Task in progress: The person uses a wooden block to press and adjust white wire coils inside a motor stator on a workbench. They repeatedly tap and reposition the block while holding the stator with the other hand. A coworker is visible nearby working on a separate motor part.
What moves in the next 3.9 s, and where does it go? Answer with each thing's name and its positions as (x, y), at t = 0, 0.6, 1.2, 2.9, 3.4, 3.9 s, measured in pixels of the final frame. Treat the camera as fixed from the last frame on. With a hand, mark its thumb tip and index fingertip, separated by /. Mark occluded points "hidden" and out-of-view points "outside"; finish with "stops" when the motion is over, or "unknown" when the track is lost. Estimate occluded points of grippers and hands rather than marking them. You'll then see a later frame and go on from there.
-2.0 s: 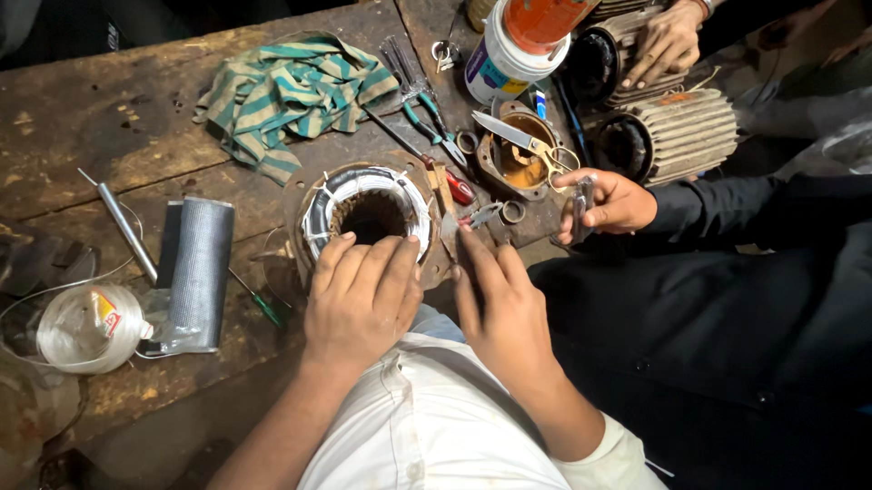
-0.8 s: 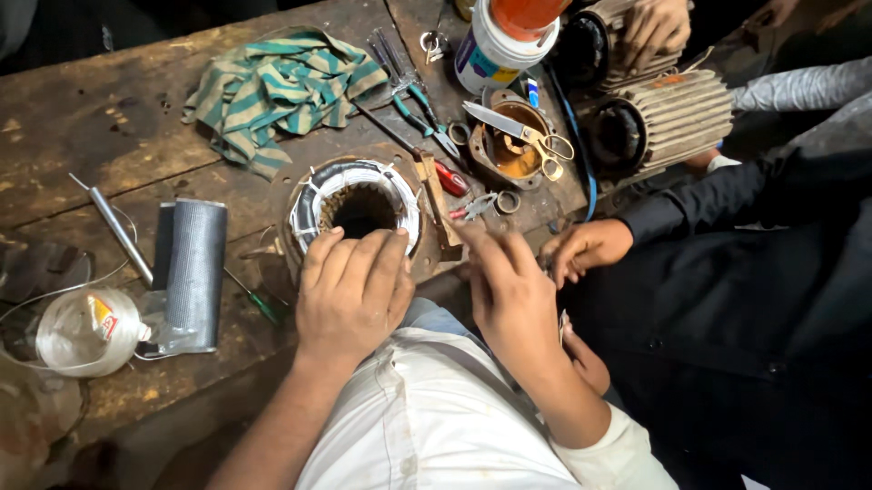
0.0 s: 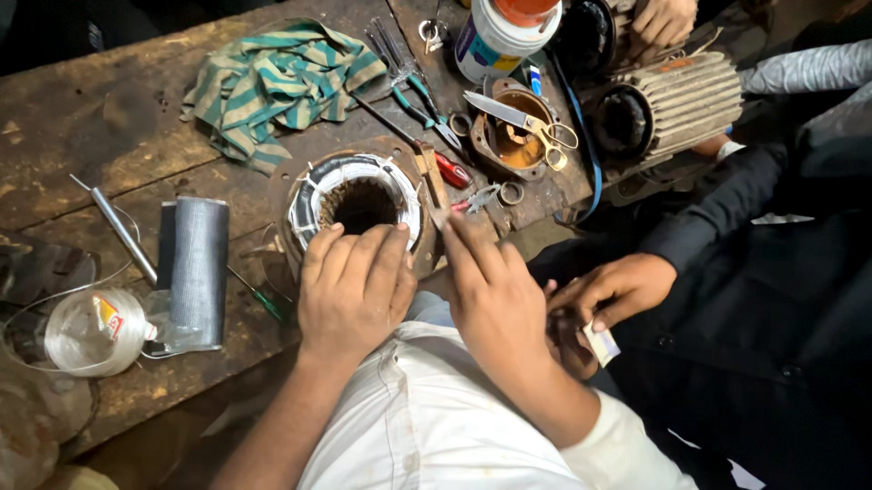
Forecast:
motor stator with white coils: (356, 212) (355, 213) (357, 215) hidden hidden (380, 204)
small flat scraping block: (439, 219) (428, 188) (445, 244) hidden hidden hidden
right hand: (461, 281)/(451, 226) (447, 251)/(435, 197) (474, 296)/(461, 254) (556, 311)/(547, 295) (525, 331)/(520, 319) (648, 264)/(619, 249)

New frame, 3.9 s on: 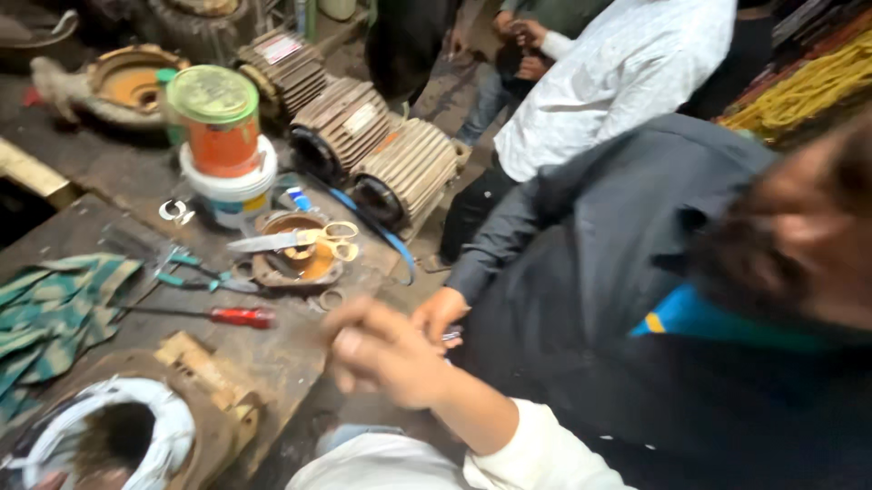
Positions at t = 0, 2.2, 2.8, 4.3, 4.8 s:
motor stator with white coils: (104, 438) (109, 451) (145, 424) stops
left hand: (167, 435)/(118, 410) outside outside outside outside
right hand: (353, 347)/(334, 345) outside outside outside outside

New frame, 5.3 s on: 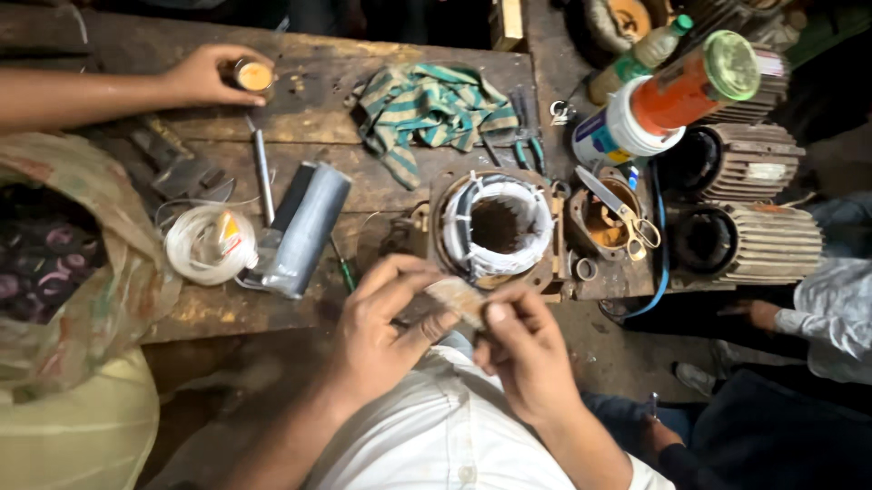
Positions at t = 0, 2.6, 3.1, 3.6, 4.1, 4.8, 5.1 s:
small flat scraping block: (459, 299) hidden hidden hidden hidden (655, 330) (660, 336)
teal-handled pliers: (529, 154) (551, 190) (557, 177) (600, 282) (596, 363) (601, 348) (592, 336)
right hand: (494, 312)/(492, 308) (625, 200)/(623, 184) (639, 186)/(654, 172) (753, 258)/(720, 255) (664, 382)/(670, 336) (659, 376)/(671, 334) (643, 363)/(651, 340)

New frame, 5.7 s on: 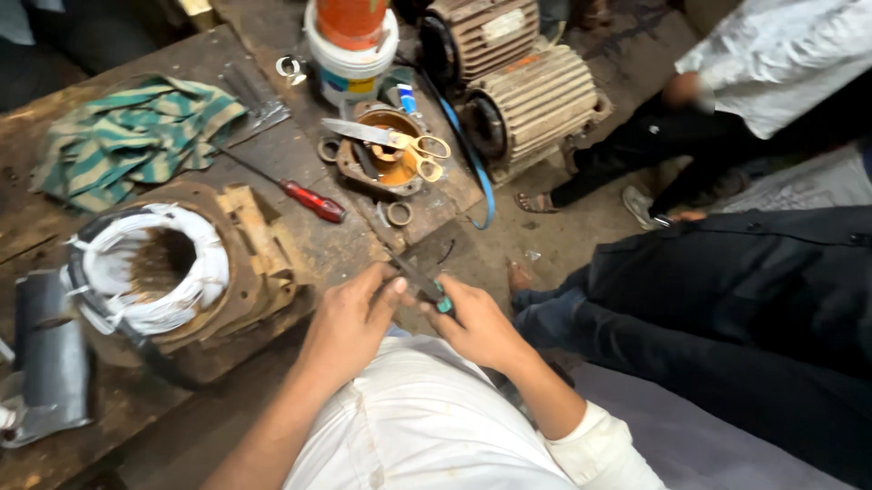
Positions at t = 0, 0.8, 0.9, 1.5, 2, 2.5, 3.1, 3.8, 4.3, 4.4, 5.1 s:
motor stator with white coils: (153, 269) (153, 269) (153, 269) (153, 269) (153, 269) (187, 263) (212, 267) (219, 264) (219, 263) stops
small flat scraping block: (399, 276) (400, 255) (397, 252) (351, 263) (294, 277) (239, 248) (199, 209) (200, 218) (182, 204) (190, 219) (159, 194)
teal-handled pliers: (426, 289) (414, 266) (418, 269) (451, 193) (444, 196) stops
left hand: (398, 285)/(397, 288) (426, 235)/(418, 270) (419, 230)/(414, 262) (382, 273)/(389, 254) (293, 296)/(275, 272) (179, 298)/(133, 287) (184, 273)/(155, 272) (179, 276)/(150, 274) (177, 279)/(147, 276) stops
right hand: (427, 312)/(431, 294) (420, 284)/(431, 267) (419, 280)/(430, 266) (422, 191)/(448, 165) (333, 293)/(310, 257) (260, 263)/(235, 234) (223, 252)/(201, 215) (216, 251)/(195, 212) (212, 249)/(179, 207) (212, 246)/(176, 204) (201, 239)/(165, 200)

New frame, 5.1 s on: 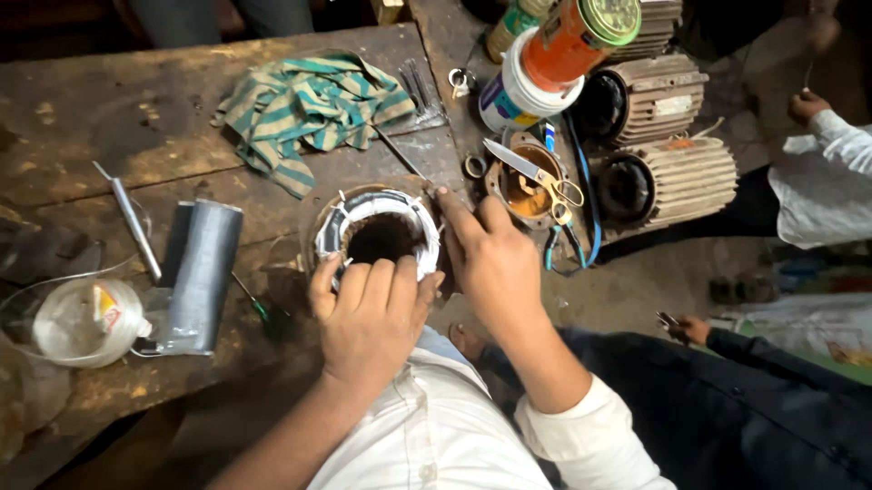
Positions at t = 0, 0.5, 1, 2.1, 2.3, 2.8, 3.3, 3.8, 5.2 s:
small flat scraping block: (439, 195) (440, 201) (448, 209) (435, 187) (408, 175) (425, 180) (443, 196) (446, 187) (435, 191)
right hand: (454, 243)/(446, 203) (457, 247)/(449, 211) (457, 243)/(448, 207) (451, 207)/(420, 173) (449, 208)/(421, 178) (457, 207)/(433, 180) (455, 212)/(430, 178) (484, 211)/(467, 184) (453, 219)/(436, 195)

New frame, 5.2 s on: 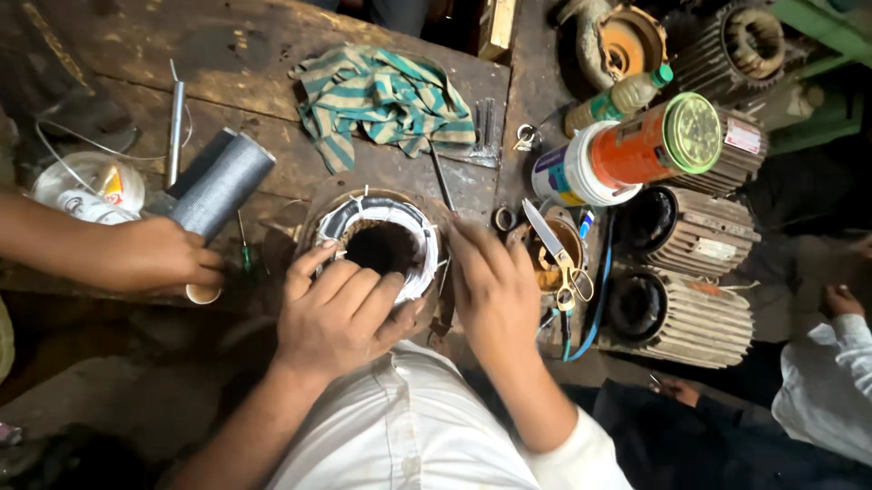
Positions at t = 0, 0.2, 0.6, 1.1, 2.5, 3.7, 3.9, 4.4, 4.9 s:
motor stator with white coils: (379, 249) (380, 248) (377, 250) (378, 253) (408, 251) (383, 254) (383, 253) (385, 252) (402, 250)
small flat scraping block: (452, 225) (450, 214) (442, 208) (439, 201) hidden (455, 279) (451, 296) (449, 312) (479, 270)
left hand: (413, 296)/(395, 279) (414, 297)/(394, 279) (414, 299)/(396, 281) (416, 300)/(395, 283) (466, 285)/(455, 263) (412, 310)/(399, 285) (409, 309)/(397, 283) (416, 305)/(401, 279) (437, 320)/(434, 288)
right hand: (457, 259)/(451, 228) (453, 244)/(446, 214) (450, 229)/(439, 199) (460, 241)/(441, 212) (472, 345)/(480, 305) (434, 321)/(459, 281) (435, 323)/(456, 284) (437, 349)/(455, 309) (457, 313)/(473, 265)

